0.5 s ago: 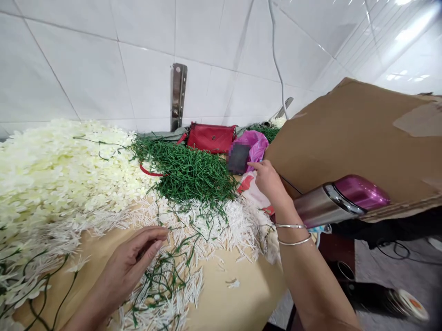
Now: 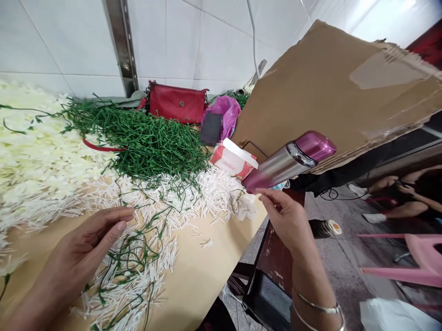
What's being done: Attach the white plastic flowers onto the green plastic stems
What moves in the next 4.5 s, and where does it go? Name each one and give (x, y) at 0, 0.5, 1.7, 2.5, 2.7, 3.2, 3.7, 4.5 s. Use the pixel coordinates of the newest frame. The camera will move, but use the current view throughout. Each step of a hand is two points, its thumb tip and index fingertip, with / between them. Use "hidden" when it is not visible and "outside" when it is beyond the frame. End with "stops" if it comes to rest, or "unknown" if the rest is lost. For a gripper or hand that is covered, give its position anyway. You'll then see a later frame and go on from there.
crumpled off-white tissue: (244, 204) (244, 211) (265, 209) (263, 205) (264, 206) (300, 195) hidden hidden
right hand: (263, 197)/(255, 193) (250, 212)/(244, 209) (269, 208)/(263, 208) (262, 206)/(259, 205) (262, 208)/(260, 210) (300, 194)/(297, 197) (296, 165)/(300, 166) (284, 178)/(281, 177)

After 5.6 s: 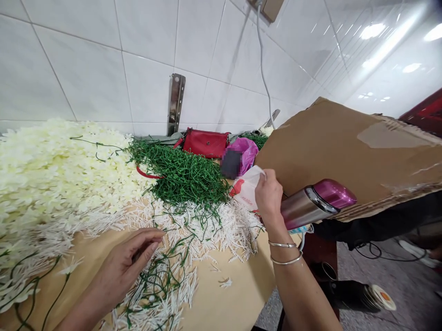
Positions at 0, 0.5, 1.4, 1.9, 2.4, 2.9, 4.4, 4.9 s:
clean white tissue sheet: (257, 175) (251, 281) (270, 234) (262, 228) (270, 248) (269, 250) hidden hidden
red and white tissue pack: (247, 190) (256, 193) stops
left hand: (159, 242)/(166, 239) (161, 245)/(163, 238) (166, 250)/(164, 239) (164, 250)/(161, 240) (164, 250)/(163, 240) (162, 248)/(163, 237) (161, 247)/(164, 240) (156, 242)/(164, 239)
right hand: (264, 176)/(258, 176) (263, 272)/(248, 260) (260, 249)/(253, 233) (261, 242)/(252, 227) (268, 265)/(261, 262) (274, 262)/(266, 252) (321, 214)/(329, 213) (305, 216)/(307, 218)

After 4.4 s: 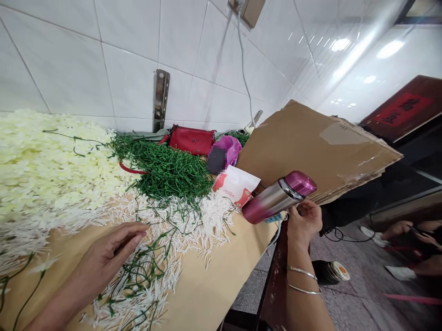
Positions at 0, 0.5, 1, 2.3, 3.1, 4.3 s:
green plastic stem: hidden hidden hidden (131, 222) (138, 228) hidden
left hand: (142, 240)/(146, 234) (137, 236)/(146, 233) (136, 236)/(145, 233) (127, 226)/(134, 218) (131, 231)/(140, 230) (105, 226)/(114, 221)
right hand: (290, 203)/(296, 201) (278, 205)/(279, 207) (201, 216)/(200, 206) (128, 236)/(132, 235) (144, 213)/(141, 216) (147, 200)/(140, 199)

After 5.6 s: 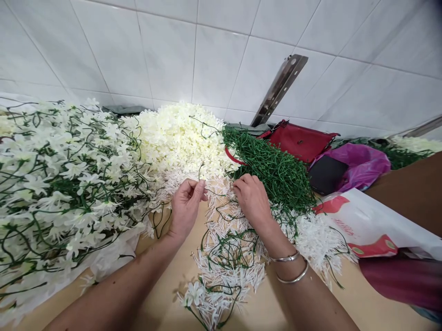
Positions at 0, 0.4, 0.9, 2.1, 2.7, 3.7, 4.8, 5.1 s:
green plastic stem: (200, 174) (200, 179) (202, 189) (197, 198) (199, 203) (204, 206) (204, 205) (201, 187)
small white plastic flower: hidden hidden (223, 188) (214, 185) (215, 189) (216, 187) (226, 183) (228, 182)
left hand: (204, 181)/(203, 192) (203, 184)/(206, 181) (213, 188)/(214, 190) (209, 185)/(207, 187) (213, 185)/(211, 190) (217, 191)/(214, 189) (214, 189)/(213, 183) (204, 186)/(205, 180)
right hand: (237, 186)/(233, 189) (237, 186)/(232, 189) (227, 186)/(228, 185) (224, 180)/(222, 186) (219, 188)/(223, 188) (220, 191)/(221, 195) (224, 183)/(229, 183) (227, 182)/(228, 183)

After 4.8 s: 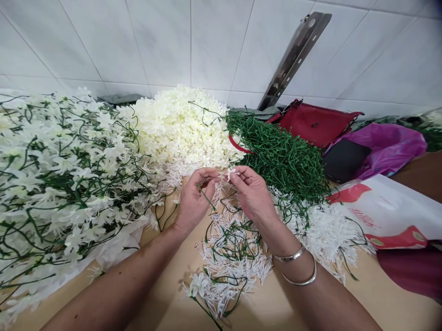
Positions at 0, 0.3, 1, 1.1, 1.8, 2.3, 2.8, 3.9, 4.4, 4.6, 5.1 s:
green plastic stem: (207, 197) (203, 179) (213, 179) (214, 178) (217, 182) stops
small white plastic flower: (230, 173) (232, 172) (230, 174) (231, 173) (229, 175) (229, 178) (228, 178) (229, 181) (225, 182) stops
left hand: (217, 180)/(216, 174) (206, 178)/(207, 171) (220, 178)/(221, 172) (224, 180)/(223, 171) (223, 183)/(222, 181) (225, 185)/(223, 185) stops
right hand: (228, 173)/(233, 173) (231, 172)/(232, 173) (227, 175)/(231, 175) (229, 173)/(232, 174) (228, 177)/(230, 178) (228, 180)/(231, 181) (228, 180)/(230, 182) (229, 182)/(234, 182) (223, 181)/(232, 182) stops

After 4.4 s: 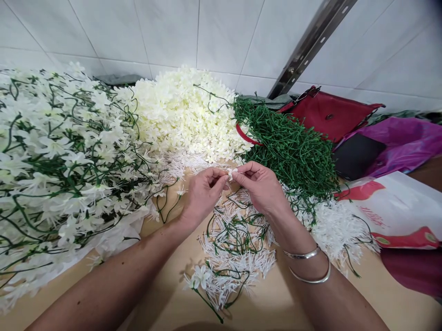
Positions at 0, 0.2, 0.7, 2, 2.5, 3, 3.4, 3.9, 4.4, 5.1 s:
green plastic stem: (222, 177) (221, 177) (224, 175) (221, 171) (206, 163) (210, 167) (203, 169) (206, 166) (209, 171) (209, 169)
small white plastic flower: hidden hidden hidden hidden hidden hidden (235, 159) (223, 164) (229, 171) (222, 167)
left hand: (228, 176)/(227, 179) (227, 176)/(226, 180) (229, 176)/(227, 178) (223, 170)/(223, 181) (213, 161)/(213, 171) (222, 163)/(215, 175) (213, 160)/(214, 179) (220, 164)/(212, 166) (221, 168)/(212, 173) (222, 167)/(214, 178)
right hand: (230, 173)/(238, 174) (227, 174)/(235, 175) (230, 173)/(237, 174) (232, 169)/(236, 168) (237, 174)/(230, 170) (237, 174)/(231, 177) (236, 161)/(232, 156) (225, 164)/(230, 169) (235, 164)/(240, 164) (230, 165)/(228, 166)

